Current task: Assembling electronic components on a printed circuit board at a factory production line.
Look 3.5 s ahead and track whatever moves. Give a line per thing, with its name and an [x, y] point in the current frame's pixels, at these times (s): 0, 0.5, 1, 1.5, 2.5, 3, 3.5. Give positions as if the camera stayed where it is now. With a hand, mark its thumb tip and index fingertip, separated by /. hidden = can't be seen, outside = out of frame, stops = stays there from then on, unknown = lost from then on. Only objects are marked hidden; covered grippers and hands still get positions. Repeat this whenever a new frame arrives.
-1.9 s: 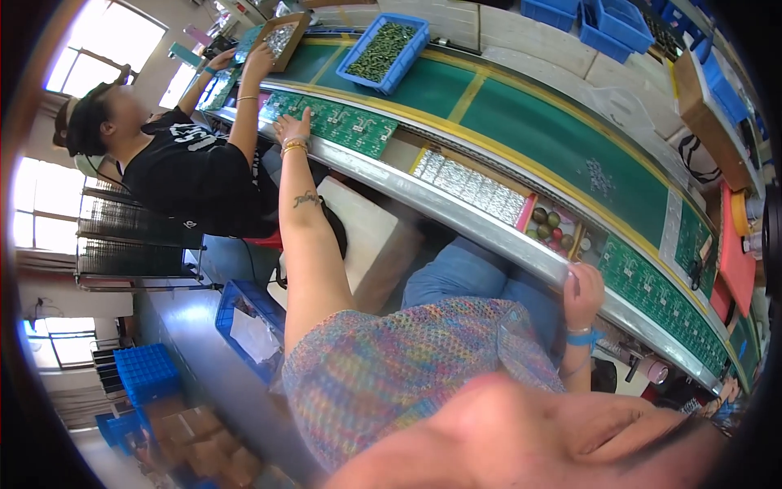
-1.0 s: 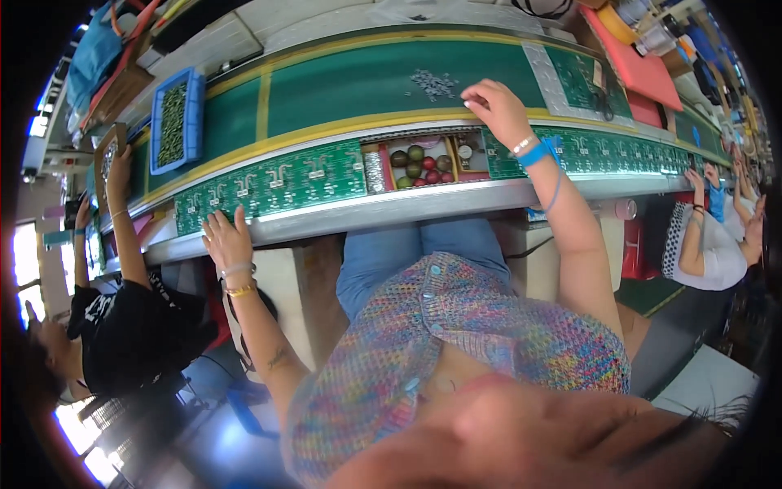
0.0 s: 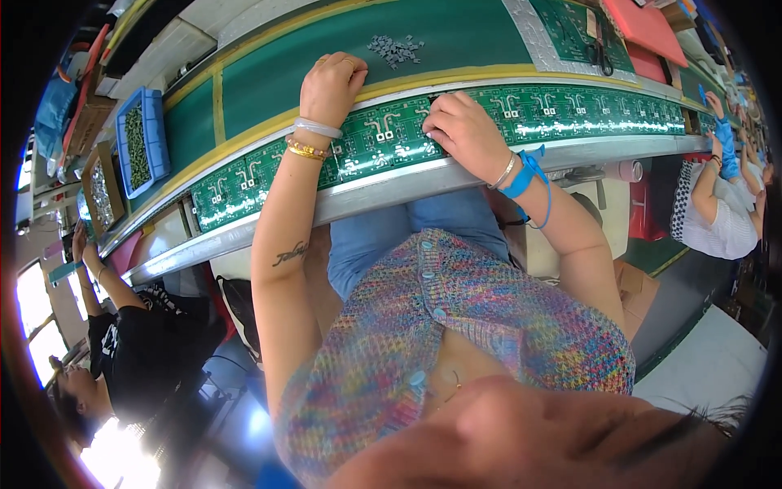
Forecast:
left hand: [363, 72]/[364, 66] [361, 71]/[361, 64] [409, 120]/[407, 115] [411, 119]/[408, 114] [388, 65]/[385, 59] [380, 108]/[378, 102] [390, 123]/[386, 119]
right hand: [433, 135]/[433, 131] [430, 138]/[428, 133] [414, 64]/[418, 59] [414, 64]/[415, 58] [408, 142]/[408, 137] [414, 70]/[418, 67] [408, 52]/[410, 50]

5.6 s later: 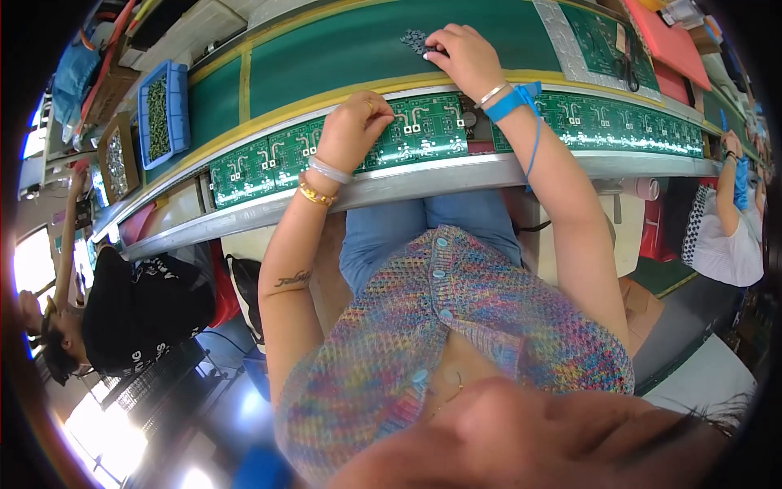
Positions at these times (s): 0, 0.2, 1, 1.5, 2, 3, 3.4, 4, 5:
green printed circuit board: [412, 130] [412, 130] [412, 129] [439, 125] [458, 123] stops
green printed circuit board: [301, 152] [301, 152] [310, 149] [343, 138] [351, 137] stops
left hand: [390, 119]/[389, 114] [391, 122]/[389, 118] [334, 154]/[309, 130] [367, 152]/[338, 123] [401, 60]/[397, 56] [403, 75]/[403, 66] [416, 116]/[414, 112] [417, 115]/[416, 110] [321, 116]/[325, 111]
right hand: [433, 54]/[434, 49] [425, 55]/[426, 49] [436, 52]/[434, 45] [456, 96]/[459, 88] [438, 129]/[438, 122] [437, 59]/[434, 53] [434, 61]/[439, 59] [440, 58]/[440, 53] [402, 137]/[402, 134]

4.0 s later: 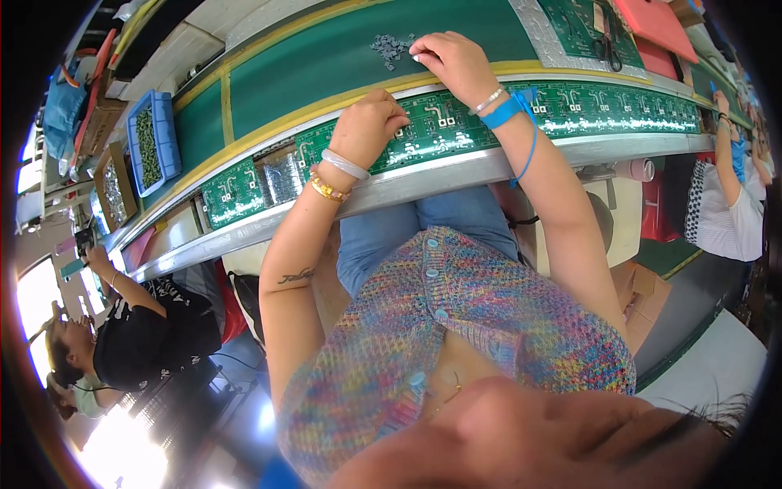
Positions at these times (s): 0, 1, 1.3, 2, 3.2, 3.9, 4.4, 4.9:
left hand: [401, 119]/[400, 114] [306, 130]/[309, 124] [310, 142]/[311, 135] [398, 121]/[395, 118] [347, 97]/[345, 90] [353, 129]/[355, 123] [399, 119]/[395, 115] [400, 115]/[397, 112]
right hand: [419, 59]/[418, 53] [389, 143]/[388, 140] [390, 94]/[386, 88] [404, 70]/[407, 65] [392, 142]/[392, 138] [411, 65]/[399, 56] [410, 84]/[408, 77] [412, 80]/[413, 73]

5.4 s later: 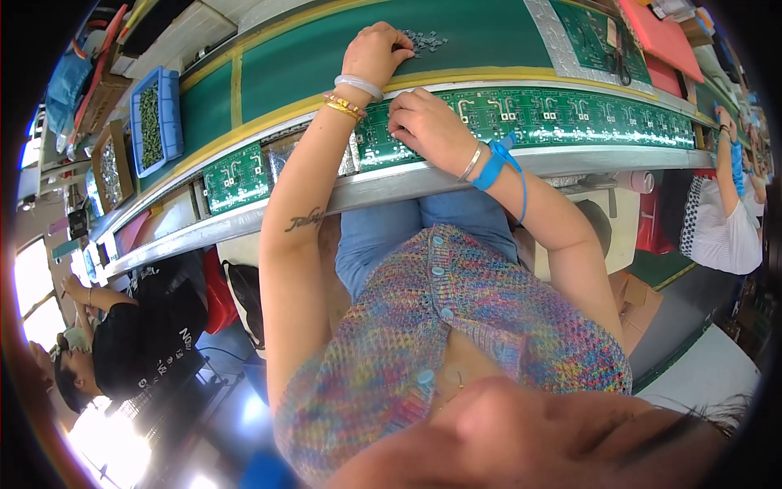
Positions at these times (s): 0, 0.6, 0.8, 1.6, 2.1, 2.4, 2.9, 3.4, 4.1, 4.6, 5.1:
green printed circuit board: [235, 178] [235, 178] [235, 178] [235, 178] [235, 178] [235, 178] [235, 178] [235, 178] [235, 178] [235, 178] [214, 176]
left hand: [409, 52]/[404, 47] [386, 74]/[384, 66] [379, 110]/[379, 105] [387, 122]/[382, 119] [399, 83]/[397, 80] [416, 55]/[413, 50] [375, 67]/[378, 58] [359, 123]/[357, 116] [367, 128]/[362, 126] [326, 120]/[322, 117] [200, 191]/[180, 193]
right hand: [397, 135]/[398, 130] [405, 126]/[404, 121] [422, 63]/[422, 58] [427, 51]/[426, 45] [422, 87]/[421, 81] [389, 135]/[390, 129] [378, 141]/[378, 136] [386, 176]/[388, 169] [390, 208]/[392, 201] [349, 219]/[327, 185] [355, 199]/[347, 165]

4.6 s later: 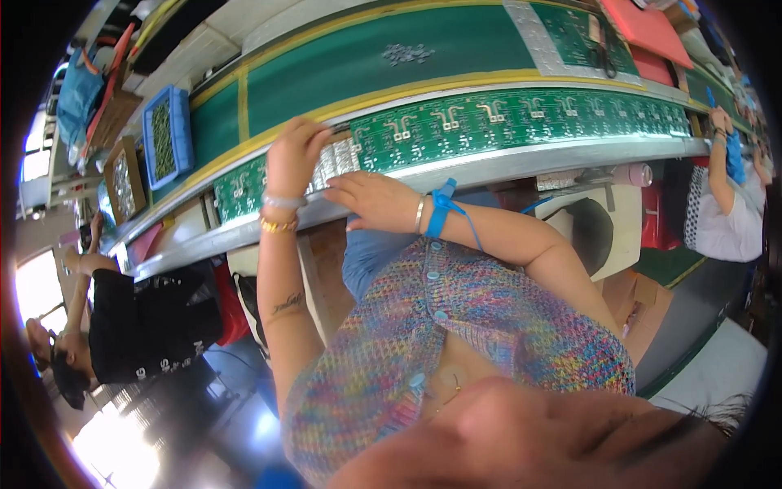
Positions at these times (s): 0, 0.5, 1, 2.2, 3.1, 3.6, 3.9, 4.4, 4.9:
green printed circuit board: [241, 191] [225, 192] [275, 171] [341, 155] stops
left hand: [327, 135]/[324, 131] [211, 207]/[192, 208] [253, 192]/[245, 197] [345, 86]/[343, 79] [324, 151]/[328, 144] [354, 139]/[354, 135] [362, 138]/[360, 136] [348, 110]/[346, 105] [333, 83]/[330, 77]
right hand: [352, 227]/[330, 195] [358, 209]/[349, 176] [422, 171]/[421, 144] [368, 144]/[368, 140] [372, 155]/[371, 150] [381, 68]/[383, 64] [379, 70]/[382, 66] [370, 93]/[374, 88] [356, 156]/[356, 152]

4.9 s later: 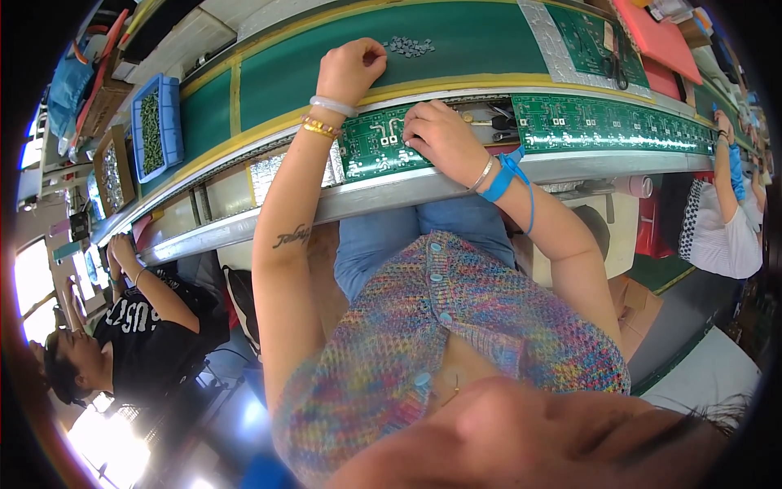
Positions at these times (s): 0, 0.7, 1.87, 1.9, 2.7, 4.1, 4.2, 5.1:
left hand: [385, 60]/[381, 53] [351, 130]/[354, 122] [416, 124]/[415, 119] [416, 124]/[414, 119] [379, 64]/[378, 58] [411, 125]/[409, 121] [413, 127]/[410, 123] [400, 48]/[395, 44]
right hand: [411, 144]/[412, 139] [413, 144]/[413, 138] [432, 56]/[434, 53] [432, 55]/[435, 53] [403, 144]/[404, 141] [428, 52]/[426, 48] [433, 56]/[433, 51] [407, 145]/[408, 140]

